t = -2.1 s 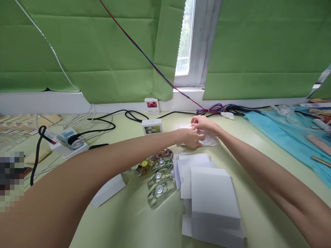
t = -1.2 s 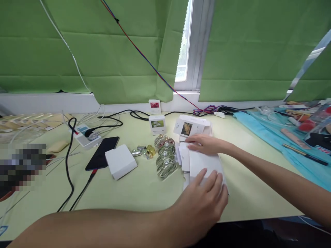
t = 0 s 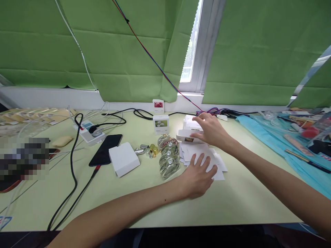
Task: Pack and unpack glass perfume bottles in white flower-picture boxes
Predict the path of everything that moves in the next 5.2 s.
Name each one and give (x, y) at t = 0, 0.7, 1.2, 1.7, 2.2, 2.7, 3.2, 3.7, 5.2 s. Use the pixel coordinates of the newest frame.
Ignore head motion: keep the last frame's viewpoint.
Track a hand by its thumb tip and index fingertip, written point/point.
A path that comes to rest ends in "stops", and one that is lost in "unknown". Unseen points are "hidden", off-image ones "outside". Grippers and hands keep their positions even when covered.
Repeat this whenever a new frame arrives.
stack of white cardboard liners: (203, 158) (205, 161) (207, 164) (205, 164) (206, 162) (205, 161) (205, 158) (201, 152) (203, 154)
white box with yellow flower picture: (190, 136) (197, 122) (197, 128) (197, 132) (194, 136) (193, 137) (190, 131) (187, 128) (183, 124)
left hand: (213, 180)/(216, 168) (214, 181)/(216, 168) (217, 184)/(216, 168) (219, 182)/(213, 161) (219, 180)/(213, 162) (217, 177)/(212, 163) (216, 172)/(213, 157) (214, 169)/(210, 151) (207, 173)/(209, 162)
right hand: (191, 136)/(192, 126) (196, 115)/(197, 114) (195, 126)/(195, 119) (194, 129)/(194, 121) (191, 133)/(190, 128) (189, 135)/(188, 129) (188, 128)/(186, 121) (185, 133)/(182, 123) (163, 124)/(158, 118)

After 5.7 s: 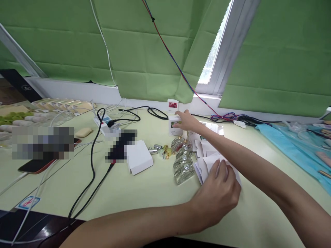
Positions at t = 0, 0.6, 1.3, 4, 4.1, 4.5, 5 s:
stack of white cardboard liners: (216, 169) (221, 180) (216, 165) hidden (203, 131) (196, 130) (198, 129)
white box with yellow flower picture: (212, 129) (212, 129) (202, 127) (168, 120) stops
white box with green flower picture: (176, 125) (175, 126) (177, 126) (161, 132) (159, 132) (152, 133) (147, 133)
left hand: (227, 190)/(232, 178) (234, 212)/(240, 205) (226, 191)/(229, 179) (162, 131)/(163, 127) (159, 130)/(158, 127) (155, 127)/(149, 128) (149, 129)/(144, 126)
right hand: (172, 127)/(175, 114) (165, 127)/(174, 119) (188, 118)/(195, 115) unknown

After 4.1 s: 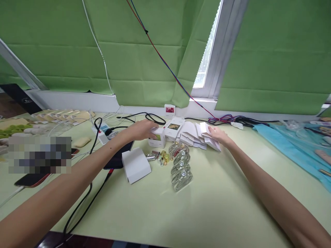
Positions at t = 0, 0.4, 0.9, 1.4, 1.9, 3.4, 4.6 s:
white box with green flower picture: (157, 138) (150, 139) (145, 140) (144, 130) (155, 118) (234, 166) (239, 161)
white cardboard liner with flaps: hidden hidden hidden hidden hidden (222, 156) (219, 164)
left hand: (156, 137)/(156, 133) (153, 134)/(146, 135) (146, 136)/(141, 134) (141, 124)/(136, 126) (154, 113)/(146, 118) (228, 166)/(231, 163) (205, 173)/(209, 166)
right hand: (208, 125)/(211, 131) (197, 126)/(201, 129) unknown

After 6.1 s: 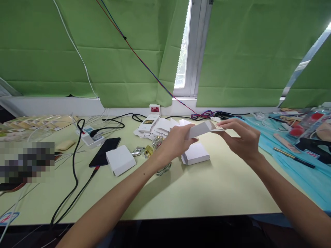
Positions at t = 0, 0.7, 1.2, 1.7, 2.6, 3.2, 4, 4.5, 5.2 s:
white box with green flower picture: (201, 129) (161, 117) (163, 116) (164, 119) stops
white cardboard liner with flaps: (195, 154) (195, 154) (195, 154) (195, 154) (198, 144) (204, 134) (182, 127) stops
folded white cardboard liner: (121, 161) (121, 161) (121, 161) (121, 161) (121, 161) (121, 161) (123, 161) (122, 149) (156, 110)
oval glass perfume bottle, silver neck: hidden hidden hidden hidden (202, 153) (199, 160) stops
left hand: (196, 139)/(199, 133) (158, 117)/(168, 114) (162, 115)/(164, 113) (157, 108)/(161, 106) (192, 160)/(195, 156) (190, 168)/(197, 157) (125, 171)/(125, 147) (119, 155)/(130, 139) (154, 114)/(155, 102)
right hand: (215, 128)/(220, 131) (204, 132)/(203, 129) (208, 137)/(208, 136) (206, 141)/(206, 138) (200, 142)/(201, 147) (209, 122)/(218, 131) (176, 114)/(181, 112) (191, 121)/(192, 123) (187, 122)/(187, 123)

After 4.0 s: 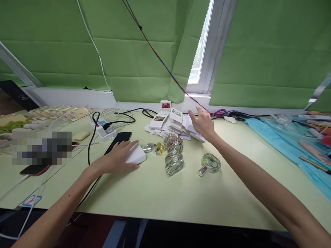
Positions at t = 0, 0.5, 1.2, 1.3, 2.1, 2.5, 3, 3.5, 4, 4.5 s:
folded white cardboard liner: (134, 155) (134, 144) (170, 106) (180, 109) (175, 125) (180, 120) (183, 119) stops
oval glass perfume bottle, gold neck: hidden (127, 159) (127, 159) (127, 159) (127, 159) (127, 159) (122, 162) (133, 167) (148, 189) (180, 197)
silver perfume cap: (202, 172) (202, 172) (202, 172) (202, 172) (202, 172) (202, 172) (202, 172) (201, 169) (200, 165) (201, 161)
gold perfume cap: hidden (120, 149) (120, 149) hidden hidden hidden (120, 151) (125, 156) (140, 172) (162, 186)
left hand: (136, 165)/(137, 141) (131, 150)/(141, 133) (168, 109)/(169, 97) (177, 112)/(181, 101) (180, 126)/(178, 126) (181, 115)/(180, 117) (131, 155)/(129, 148) (141, 173)/(137, 161) (150, 202)/(150, 178) (190, 208)/(178, 188)
right hand: (190, 111)/(195, 108) (206, 119)/(205, 121) (200, 120)/(200, 121) (198, 122)/(199, 121) (191, 131)/(193, 129) (193, 125)/(197, 123) (201, 148)/(201, 139) (204, 173)/(198, 167) (206, 175)/(200, 162) (205, 171)/(202, 160)

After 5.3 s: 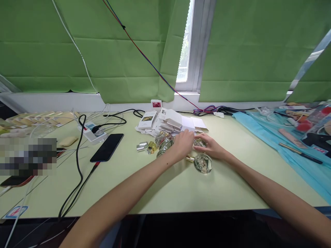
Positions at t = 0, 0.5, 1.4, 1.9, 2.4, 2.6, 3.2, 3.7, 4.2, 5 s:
oval glass perfume bottle, gold neck: (203, 163) (203, 163) (203, 163) (203, 163) (203, 163) (203, 163) (206, 164) (212, 160) (208, 153) (209, 143)
left hand: (188, 143)/(191, 139) (194, 150)/(195, 143) (187, 147)/(189, 145) unknown
right hand: (195, 147)/(192, 139) (194, 151)/(191, 139) (196, 150)/(194, 140) (196, 149)/(193, 139) (195, 141)/(198, 133) (196, 143)/(201, 134) (203, 174)/(196, 155) (207, 166)/(204, 152) (199, 157)/(210, 150) (204, 150)/(203, 128)

